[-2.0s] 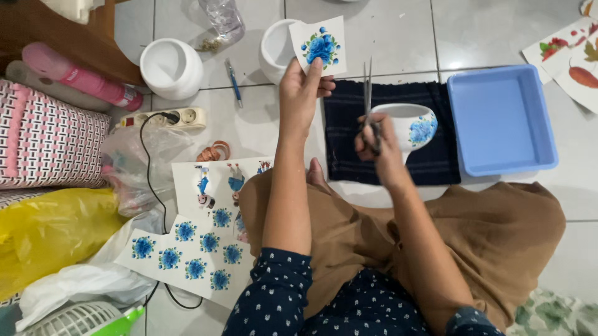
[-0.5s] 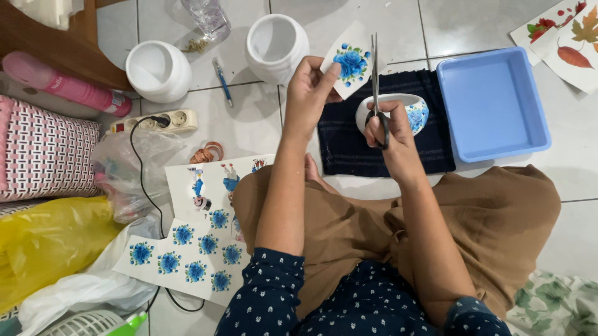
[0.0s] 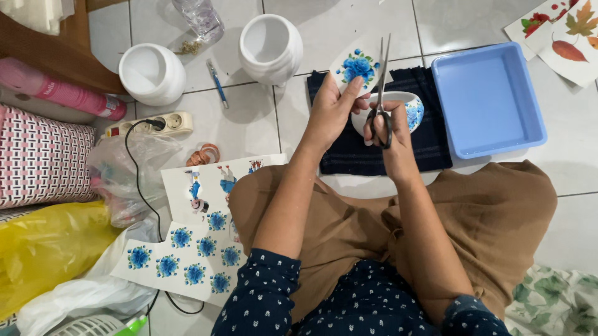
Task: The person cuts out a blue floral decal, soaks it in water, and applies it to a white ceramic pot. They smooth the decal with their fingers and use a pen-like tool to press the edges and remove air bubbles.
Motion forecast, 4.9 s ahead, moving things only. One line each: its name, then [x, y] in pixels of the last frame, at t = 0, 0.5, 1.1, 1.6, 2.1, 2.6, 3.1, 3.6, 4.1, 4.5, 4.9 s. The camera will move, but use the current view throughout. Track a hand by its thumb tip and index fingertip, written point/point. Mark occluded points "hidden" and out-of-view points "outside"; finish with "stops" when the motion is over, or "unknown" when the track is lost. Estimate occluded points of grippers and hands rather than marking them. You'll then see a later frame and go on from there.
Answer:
black-handled scissors: [380, 101] [378, 105] [376, 115] [377, 113] [376, 102] [383, 107] [376, 112] [387, 118] [389, 119] stops
blue floral decal cutout: [357, 68] [349, 75] [348, 98] [346, 86] [353, 65] [357, 77] [348, 85] [356, 99] [359, 100] [359, 94] [358, 101]
left hand: [360, 79]/[355, 80] [351, 85]/[345, 87] [346, 109]/[343, 102] [337, 84]/[338, 89] [342, 71]/[345, 79] [362, 87]/[354, 96] [351, 94]/[345, 101] [351, 111]/[344, 116] [355, 112]/[349, 117] [349, 92]/[347, 99] [349, 102]/[345, 109]
right hand: [378, 115]/[372, 106] [380, 123]/[373, 113] [380, 133]/[371, 124] [381, 131]/[373, 127] [371, 124]/[371, 117] [381, 123]/[374, 114] [376, 134]/[371, 123] [392, 139]/[380, 128] [391, 136]/[384, 126] [396, 138]/[391, 126] [394, 142]/[387, 132]

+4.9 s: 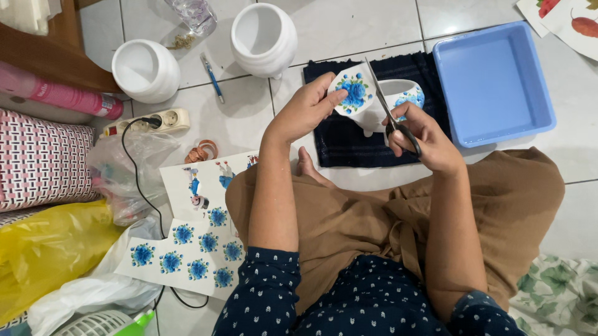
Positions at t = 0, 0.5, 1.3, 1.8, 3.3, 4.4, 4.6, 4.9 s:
black-handled scissors: [388, 112] [386, 112] [380, 107] [378, 116] [367, 76] [295, 121] [287, 127] [280, 111]
blue floral decal cutout: [353, 91] [355, 90] [348, 78] [347, 105] [301, 84] [277, 38] [280, 48] [341, 81]
white paper offcut: hidden hidden hidden hidden [338, 87] [324, 39] stops
left hand: [345, 93]/[340, 101] [345, 91]/[341, 101] [354, 79]/[352, 74] [351, 110]/[352, 101] [306, 86]/[296, 74] [278, 43]/[263, 31] [277, 51]/[278, 48] [340, 84]/[336, 75]
right hand: [392, 134]/[385, 123] [391, 130]/[381, 117] [378, 126]/[375, 112] [386, 141]/[377, 86] [367, 99]/[363, 63] [301, 132]/[303, 121] [285, 131]/[286, 126] [357, 92]/[360, 68]

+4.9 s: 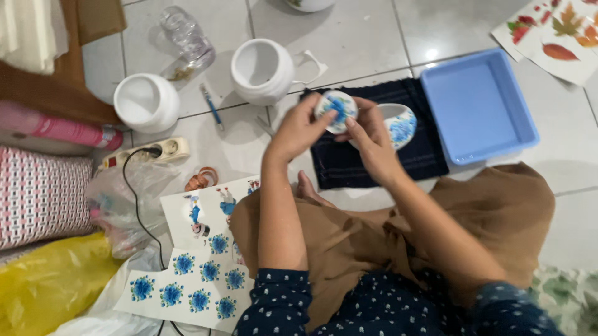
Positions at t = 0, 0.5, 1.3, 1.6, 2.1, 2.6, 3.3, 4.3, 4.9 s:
blue floral decal cutout: [335, 111] [461, 105] [457, 105] [455, 105] [461, 106] [467, 107] hidden [451, 108] [450, 107]
white footed ceramic pot with blue flowers: [388, 127] [388, 127] [388, 127] [388, 127] [385, 128] [369, 110] [370, 110] [376, 111] [381, 112]
left hand: [334, 113]/[330, 105] [336, 133]/[329, 125] [337, 140]/[328, 132] [336, 139]/[328, 130] [381, 159]/[384, 121] [361, 135]/[357, 100] [359, 136]/[356, 98] [369, 135]/[369, 97] [373, 136]/[375, 94]
right hand: [350, 120]/[352, 98] [467, 107]/[470, 97] [442, 113]/[452, 96] [453, 112]/[465, 91] [461, 105]/[463, 89] [398, 130]/[397, 103] [446, 113]/[464, 93] [447, 113]/[460, 98] [443, 113]/[457, 98]

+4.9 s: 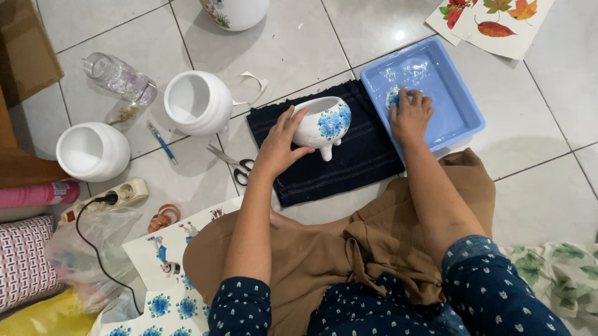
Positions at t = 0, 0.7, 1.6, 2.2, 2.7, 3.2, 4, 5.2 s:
left hand: [314, 149]/[306, 107] [314, 151]/[294, 99] [297, 160]/[286, 141] stops

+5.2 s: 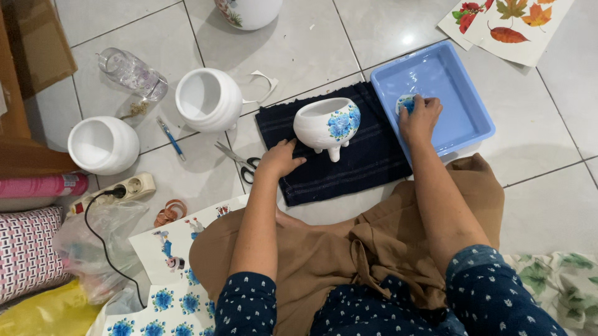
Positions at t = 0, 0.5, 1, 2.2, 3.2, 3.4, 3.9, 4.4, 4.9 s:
left hand: [303, 159]/[295, 141] [304, 159]/[295, 141] [304, 159]/[294, 141] [304, 159]/[295, 141] [303, 159]/[295, 141] [303, 158]/[295, 141] [317, 155]/[306, 119] [329, 116]/[331, 117] [343, 131]/[325, 99]
right hand: [402, 109]/[417, 98] [404, 109]/[412, 96] [407, 108]/[416, 99] [404, 109]/[420, 101] [405, 109]/[416, 99] [403, 110]/[415, 99] [421, 109]/[416, 120] [323, 106]/[323, 118] [375, 77]/[368, 76]

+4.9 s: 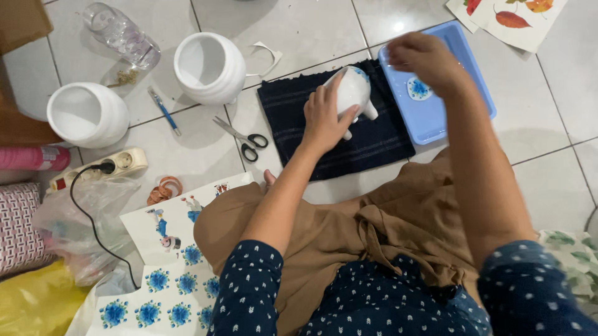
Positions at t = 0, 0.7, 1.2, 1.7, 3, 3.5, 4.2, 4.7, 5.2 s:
right hand: [395, 50]/[387, 50] [410, 89]/[418, 76] [414, 93]/[428, 85] [413, 93]/[431, 86] [415, 93]/[429, 88] [414, 93]/[428, 86] [415, 93]/[428, 86] [416, 93]/[428, 87] [422, 91]/[428, 86]

